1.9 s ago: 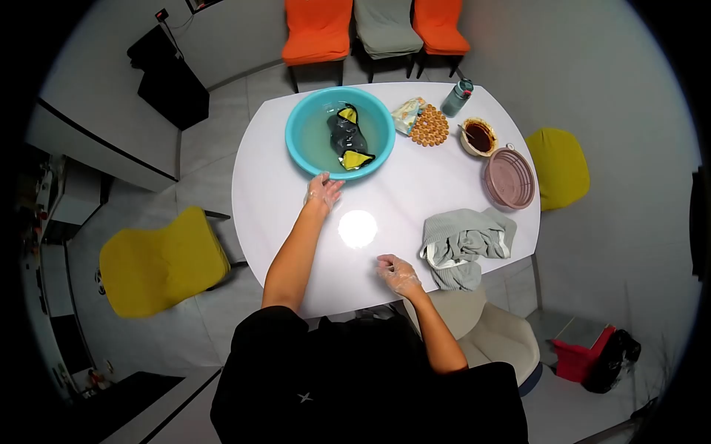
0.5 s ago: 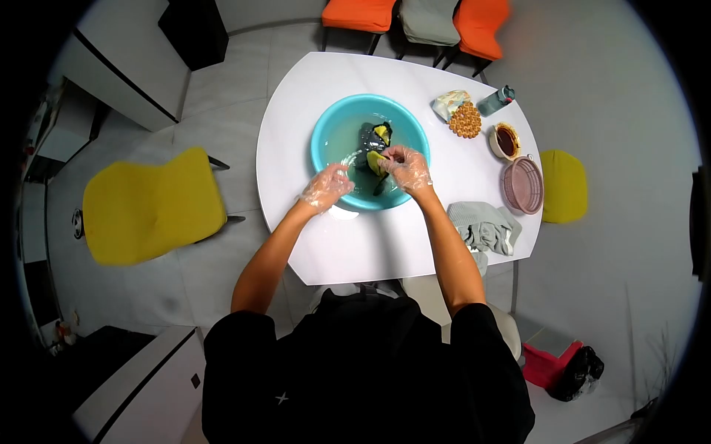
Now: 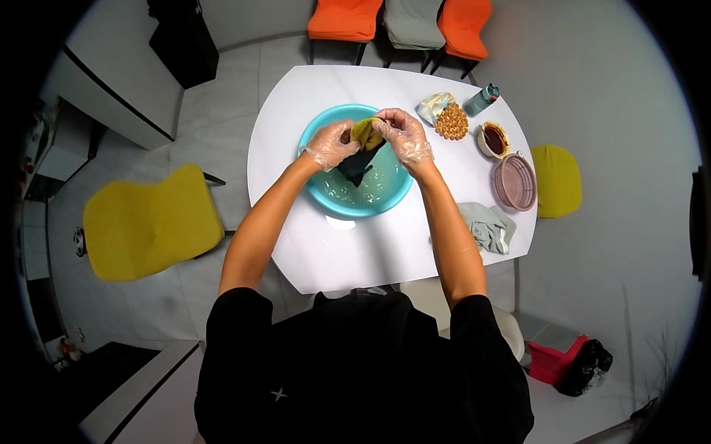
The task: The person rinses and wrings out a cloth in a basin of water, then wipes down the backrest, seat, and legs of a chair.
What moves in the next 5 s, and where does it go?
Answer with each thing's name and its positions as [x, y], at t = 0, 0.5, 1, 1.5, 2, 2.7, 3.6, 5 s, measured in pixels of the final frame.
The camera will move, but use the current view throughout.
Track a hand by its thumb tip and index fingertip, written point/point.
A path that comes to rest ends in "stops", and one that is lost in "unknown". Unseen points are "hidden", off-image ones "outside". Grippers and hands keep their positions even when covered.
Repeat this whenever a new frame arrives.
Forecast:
dark grey and yellow cloth: [360, 148] [368, 140] [371, 148] [356, 139] [352, 133] [356, 168] [355, 169] [362, 140]
left hand: [356, 147]/[356, 136] [369, 134]/[369, 123] [369, 122]/[371, 120] [367, 102]/[358, 96] [319, 93]/[309, 93] [320, 150]/[318, 143] [348, 166]/[345, 157] [347, 115]/[345, 125]
right hand: [376, 123]/[375, 119] [379, 112]/[379, 107] [378, 118]/[382, 110] [377, 152]/[384, 146] [419, 133]/[418, 129] [393, 159]/[399, 157] [360, 175]/[362, 171] [392, 124]/[393, 122]

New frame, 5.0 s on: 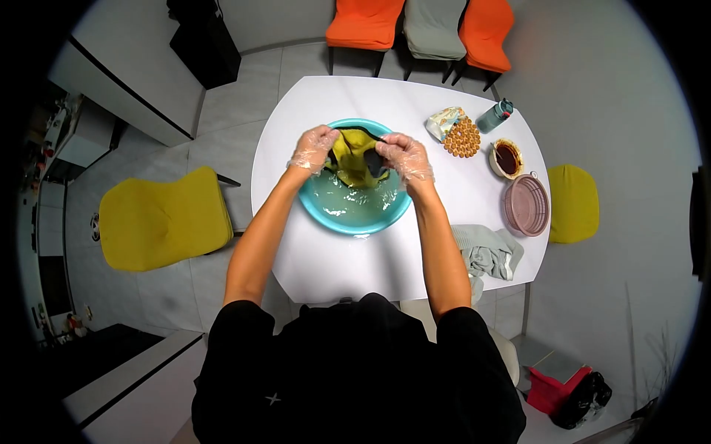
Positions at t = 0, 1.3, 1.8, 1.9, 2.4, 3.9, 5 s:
dark grey and yellow cloth: [357, 158] [355, 174] [361, 142] [366, 128] [373, 121] [369, 152] [369, 164]
left hand: [337, 134]/[336, 143] [345, 163]/[354, 144] [328, 117]/[341, 106] [333, 100]/[341, 93] [352, 84]/[350, 77] [363, 142]/[368, 129] [363, 177]/[361, 173]
right hand: [378, 145]/[380, 142] [368, 175]/[373, 161] [378, 121]/[391, 114] [389, 106]/[403, 97] [417, 106]/[425, 90] [404, 154]/[406, 161] [367, 148]/[373, 147]

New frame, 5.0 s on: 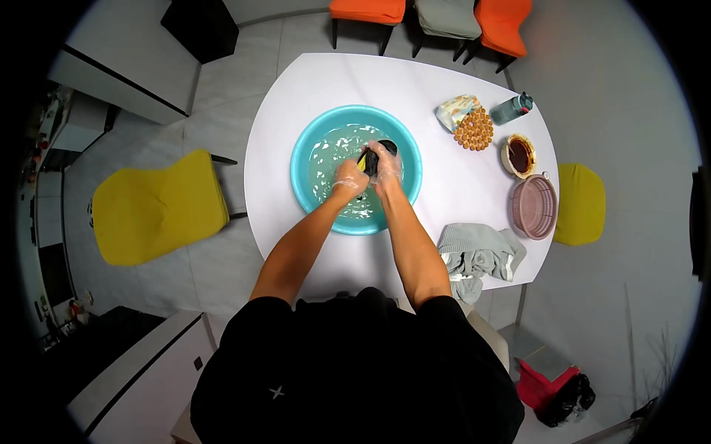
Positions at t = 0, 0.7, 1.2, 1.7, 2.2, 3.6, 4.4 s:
left hand: [365, 173]/[363, 167] [365, 175]/[359, 167] [371, 175]/[364, 181] [362, 157]/[364, 166] [367, 178]/[369, 179] [368, 190]/[365, 185] [358, 170]/[349, 128]
right hand: [370, 144]/[377, 142] [370, 129]/[372, 140] [378, 136]/[359, 144] [388, 135]/[376, 147] [350, 142]/[359, 147] [372, 137]/[361, 146] [380, 140]/[372, 131]

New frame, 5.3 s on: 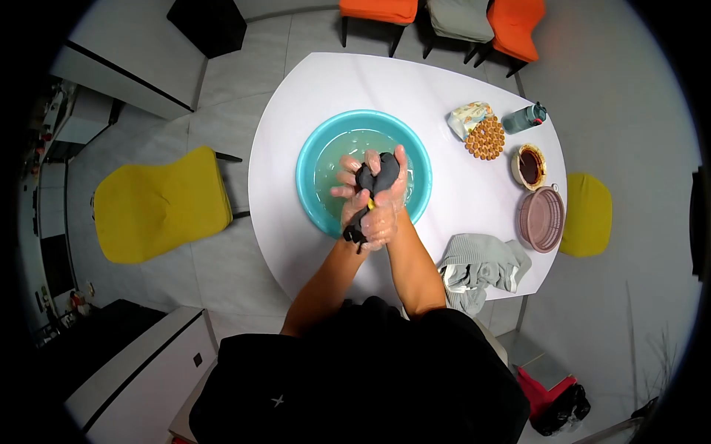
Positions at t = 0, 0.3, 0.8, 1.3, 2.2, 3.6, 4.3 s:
dark grey and yellow cloth: [373, 186] [369, 193] [376, 187] [380, 183] [389, 195] [390, 195] [341, 181]
left hand: [358, 191]/[371, 208] [374, 210]/[378, 204] [367, 192]/[376, 171] [371, 195]/[366, 180] [395, 204]/[401, 208] [376, 197]/[374, 197] [346, 197]/[344, 188]
right hand: [398, 152]/[376, 166] [356, 188]/[362, 177] [384, 153]/[371, 162] [385, 169]/[368, 170] [382, 161]/[388, 174] [388, 181]/[388, 176] [396, 160]/[403, 166]

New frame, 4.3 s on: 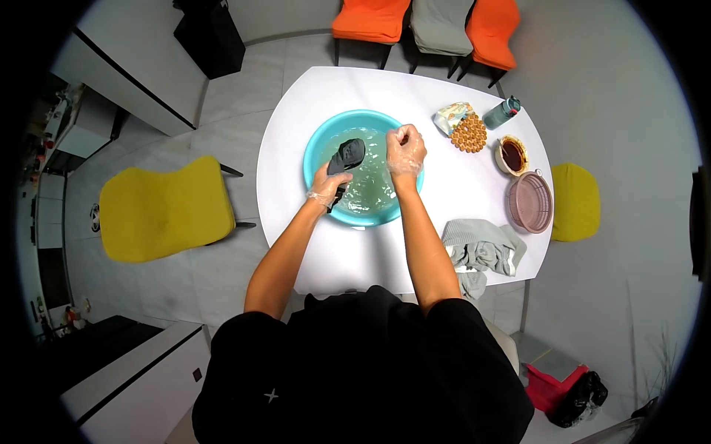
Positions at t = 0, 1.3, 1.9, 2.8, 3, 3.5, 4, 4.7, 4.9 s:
dark grey and yellow cloth: [344, 163] [442, 340] [431, 420] outside outside [421, 429] outside [427, 434] [437, 438]
left hand: [349, 176]/[348, 170] [417, 325]/[428, 312] [448, 398]/[458, 392] outside [465, 418]/[448, 410] [436, 430]/[437, 421] [447, 435]/[447, 436] [446, 428]/[450, 427] [446, 425]/[450, 421]
right hand: [391, 134]/[398, 138] [459, 353]/[452, 349] [424, 438]/[424, 441] outside outside [433, 438]/[437, 427] outside outside/[440, 437] outside

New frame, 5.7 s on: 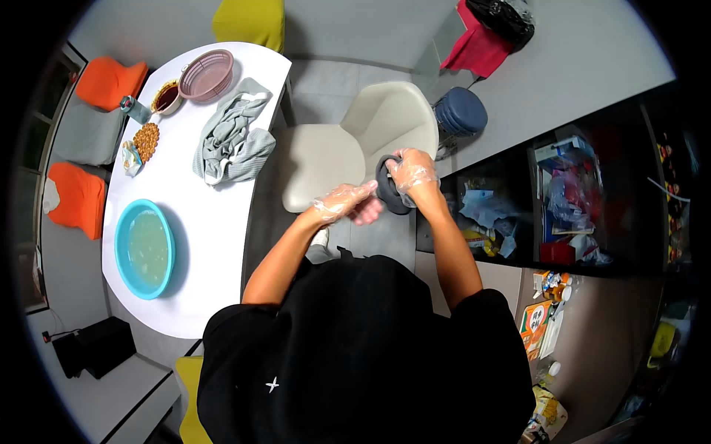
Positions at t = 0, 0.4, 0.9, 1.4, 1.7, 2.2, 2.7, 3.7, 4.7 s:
dark grey and yellow cloth: [392, 186] [372, 187] [365, 159] [369, 171] [362, 176] [377, 147] [361, 165] [360, 165] [326, 149]
left hand: [375, 184]/[375, 208] [367, 152]/[364, 168] [358, 155]/[369, 163] [352, 174]/[366, 158] [351, 165]/[357, 154] [374, 147]/[365, 144] [362, 138]/[362, 146] [358, 136]/[362, 140] [314, 124]/[298, 114]
right hand: [392, 159]/[397, 157] [372, 164]/[377, 166] [358, 185]/[360, 172] [394, 147]/[378, 152] [375, 151]/[374, 153] [374, 147]/[382, 136] [365, 150]/[371, 135] [367, 143]/[371, 134] [363, 127]/[369, 116]

